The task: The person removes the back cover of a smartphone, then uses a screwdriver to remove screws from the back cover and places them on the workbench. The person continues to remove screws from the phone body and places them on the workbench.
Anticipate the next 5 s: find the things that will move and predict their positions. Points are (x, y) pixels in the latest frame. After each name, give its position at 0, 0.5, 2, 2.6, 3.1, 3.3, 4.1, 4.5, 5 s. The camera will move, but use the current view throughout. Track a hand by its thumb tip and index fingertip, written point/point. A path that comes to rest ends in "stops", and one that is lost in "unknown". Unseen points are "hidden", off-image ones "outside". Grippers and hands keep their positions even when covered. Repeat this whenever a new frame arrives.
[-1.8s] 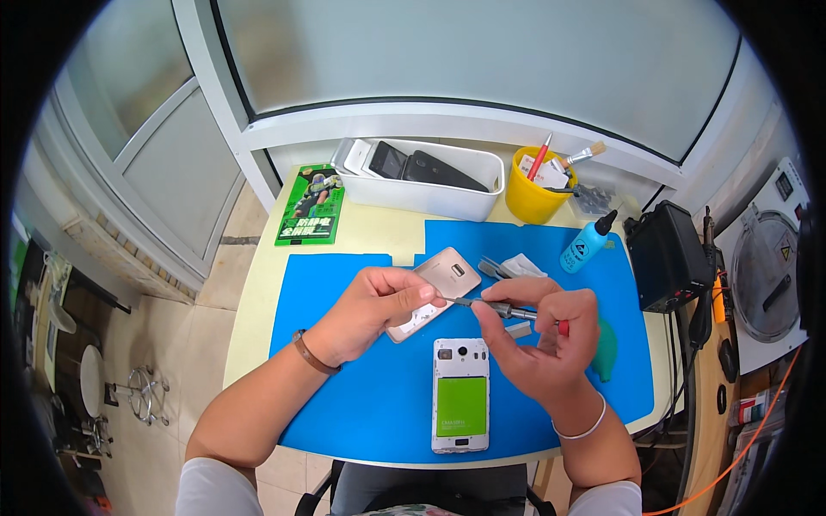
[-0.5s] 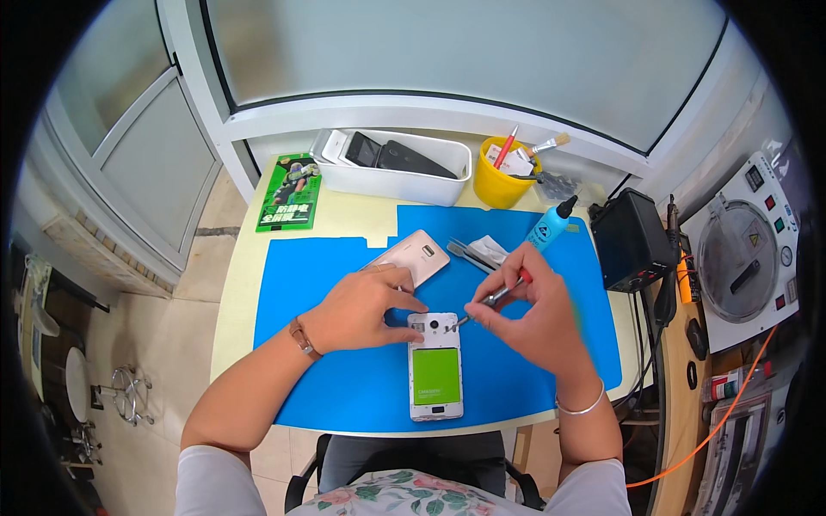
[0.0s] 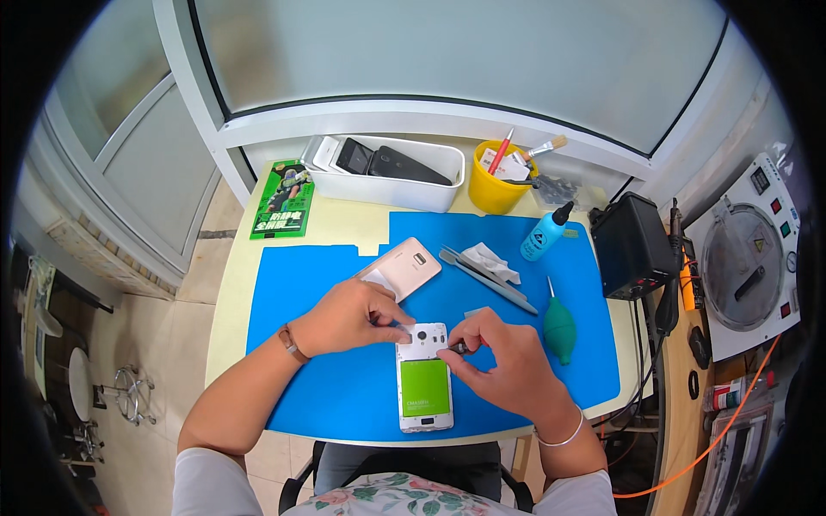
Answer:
silver precision screwdriver with red cap: (462, 347) (459, 351) (450, 342) (454, 340) (447, 340) (461, 323) (445, 280) (447, 280) (467, 275)
left hand: (404, 346)/(408, 329) (404, 351)/(411, 330) (398, 346)/(410, 332) (397, 339)/(408, 325) (366, 279)/(368, 262) (366, 286)/(370, 262) unknown
right hand: (441, 359)/(469, 347) (439, 362)/(457, 349) (427, 352)/(453, 334) (427, 359)/(456, 340) (428, 353)/(454, 330) (434, 334)/(467, 313) (435, 276)/(460, 274) (437, 277)/(465, 274) (450, 278)/(495, 271)

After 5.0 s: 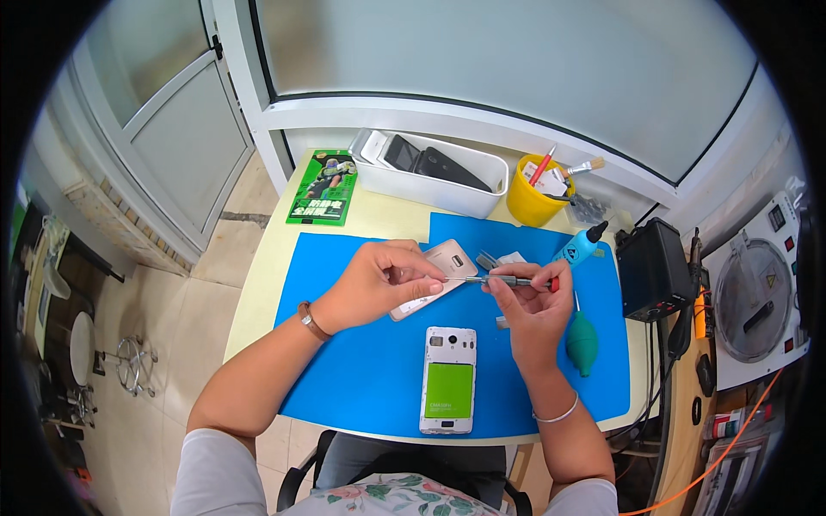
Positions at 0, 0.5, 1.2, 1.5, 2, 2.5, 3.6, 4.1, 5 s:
silver precision screwdriver with red cap: (506, 280) (509, 285) (510, 292) (510, 292) (509, 293) (505, 298) (497, 316) (501, 324) (527, 327)
left hand: (440, 292)/(445, 279) (443, 292)/(446, 280) (437, 296)/(444, 282) (436, 296)/(443, 282) (437, 296)/(443, 282) (436, 300)/(445, 286) (434, 331)/(438, 323) (433, 341)/(435, 329) (436, 338)/(439, 327)
right hand: (490, 281)/(532, 279) (489, 289)/(536, 287) (489, 295)/(534, 292) (488, 295)/(533, 292) (486, 297)/(531, 296) (480, 303)/(525, 303) (483, 323)/(529, 298) (484, 338)/(531, 309) (509, 334)/(557, 318)

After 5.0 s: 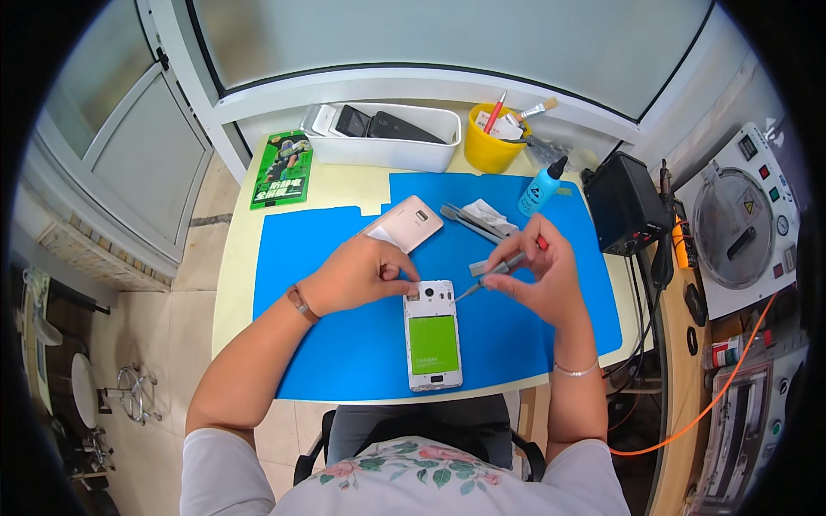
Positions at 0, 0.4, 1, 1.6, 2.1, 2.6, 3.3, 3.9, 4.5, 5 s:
silver precision screwdriver with red cap: (499, 270) (505, 299) stops
left hand: (412, 296)/(414, 285) (411, 297)/(413, 285) (410, 298)/(411, 289) (430, 307)/(436, 291) (436, 298)/(439, 285) (434, 290)/(437, 283) (429, 285)/(436, 277) stops
right hand: (483, 279)/(529, 256) (486, 310)/(529, 299) (481, 314)/(520, 304) (477, 304)/(527, 305) (468, 304)/(521, 309) (464, 308)/(519, 313) (468, 308)/(525, 310) stops

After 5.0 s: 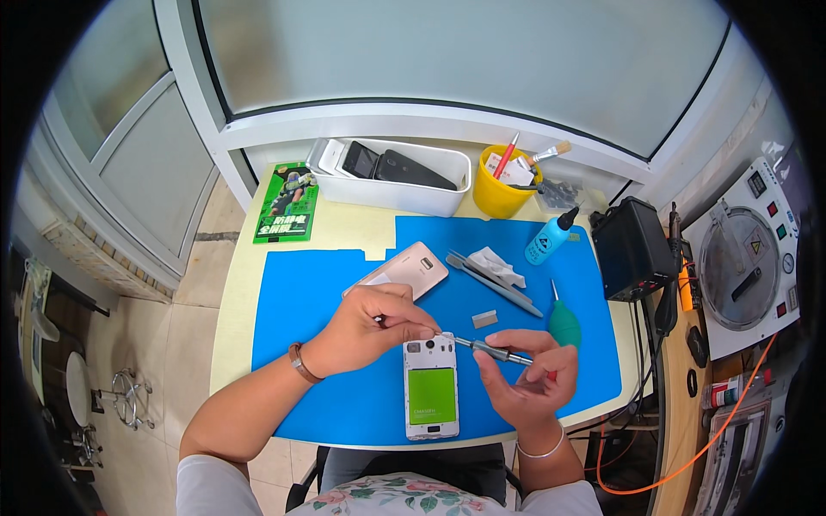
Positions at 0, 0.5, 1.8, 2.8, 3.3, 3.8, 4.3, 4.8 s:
silver precision screwdriver with red cap: (502, 353) (502, 354) (502, 367) (499, 370) (489, 367) (491, 359) stops
left hand: (429, 339)/(437, 329) (428, 339)/(437, 329) (419, 355)/(426, 341) (418, 354)/(426, 340) (418, 354)/(430, 339) (416, 358)/(429, 338) stops
right hand: (467, 362)/(525, 365) (467, 362)/(525, 365) (480, 372)/(520, 376) (479, 376)/(516, 380) (473, 375)/(487, 367) (467, 367)/(502, 363) (463, 368)/(496, 356) (464, 357)/(489, 354)

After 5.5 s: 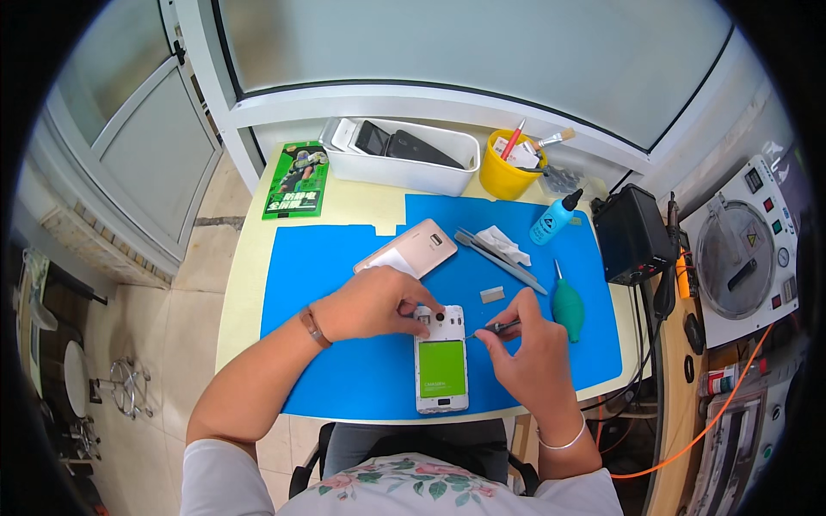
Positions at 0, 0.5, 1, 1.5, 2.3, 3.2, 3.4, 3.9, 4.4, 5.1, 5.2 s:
silver precision screwdriver with red cap: (501, 328) (520, 286) (460, 260) (445, 266) (448, 263) (467, 251) (466, 252) (468, 251) (454, 263) (475, 249) (475, 250)
left hand: (420, 335)/(434, 313) (385, 251)/(386, 247) (379, 264)/(379, 255) (381, 264)/(379, 256) (388, 257)/(386, 250) (411, 269)/(414, 265) (409, 269)/(413, 263) (409, 267)/(411, 261) (404, 265)/(407, 257) (408, 273)/(412, 264) (410, 274)/(415, 264)
right hand: (476, 334)/(505, 319) (495, 291)/(527, 280) (443, 263)/(469, 256) (433, 266)/(460, 263) (439, 259)/(468, 256) (456, 245)/(488, 246) (456, 245)/(487, 246) (459, 247)/(490, 246) (440, 265)/(471, 260) (466, 244)/(501, 245) (465, 244)/(500, 246)

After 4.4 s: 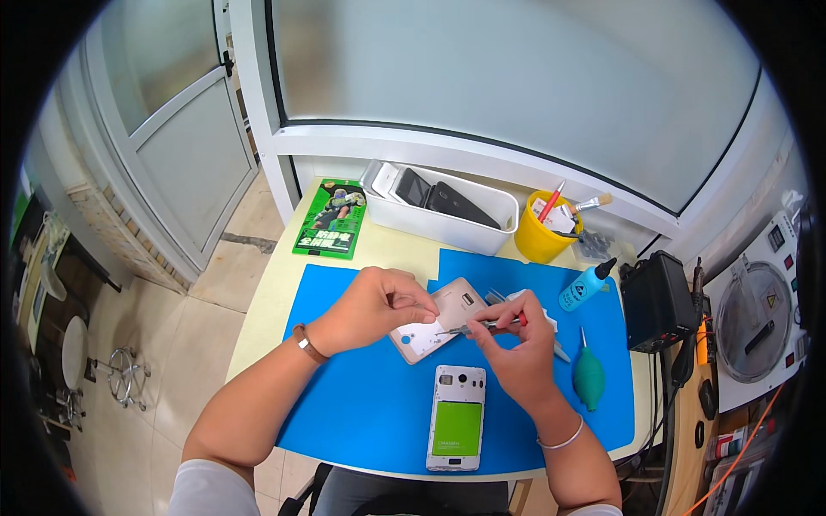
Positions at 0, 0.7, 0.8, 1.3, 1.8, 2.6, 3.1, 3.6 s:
silver precision screwdriver with red cap: (484, 325) (506, 314) (507, 314) (501, 312) stops
right hand: (470, 325)/(501, 324) (499, 308)/(533, 311) (498, 308)/(532, 312) (491, 307)/(525, 310) (495, 304)/(528, 308) (478, 313)/(513, 314) (483, 311)/(515, 314) (485, 309)/(518, 312)

